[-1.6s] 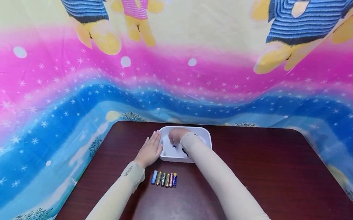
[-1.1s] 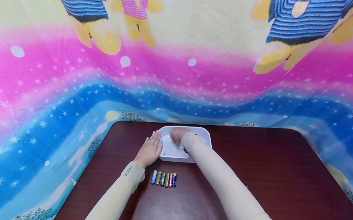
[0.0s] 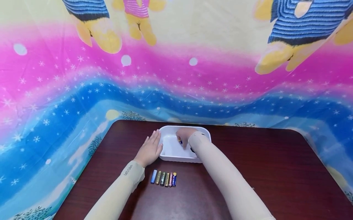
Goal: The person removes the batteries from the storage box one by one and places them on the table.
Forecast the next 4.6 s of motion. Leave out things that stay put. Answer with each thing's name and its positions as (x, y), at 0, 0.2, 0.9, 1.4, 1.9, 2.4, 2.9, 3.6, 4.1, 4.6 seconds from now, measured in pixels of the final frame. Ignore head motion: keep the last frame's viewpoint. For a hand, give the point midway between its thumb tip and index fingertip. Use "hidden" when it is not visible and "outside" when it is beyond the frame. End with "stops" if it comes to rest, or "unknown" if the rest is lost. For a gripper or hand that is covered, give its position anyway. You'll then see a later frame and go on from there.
dark blue battery with yellow tip: (180, 142) (181, 143) (182, 141) (183, 139) (183, 139) (182, 140) (184, 142) (185, 145) (186, 149) (188, 154)
right hand: (184, 146) (184, 146) (184, 145) (184, 143) (184, 141) (183, 141) (184, 143) (187, 147) (188, 151) (190, 156)

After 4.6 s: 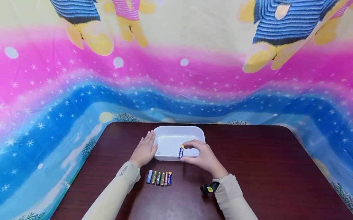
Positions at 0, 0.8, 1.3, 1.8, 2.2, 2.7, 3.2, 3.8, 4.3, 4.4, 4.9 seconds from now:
dark blue battery with yellow tip: (181, 152) (180, 162) (179, 167) (177, 172) (176, 174) (175, 175) (174, 177) stops
right hand: (183, 154) (183, 163) (181, 169) (178, 174) (177, 176) (176, 177) stops

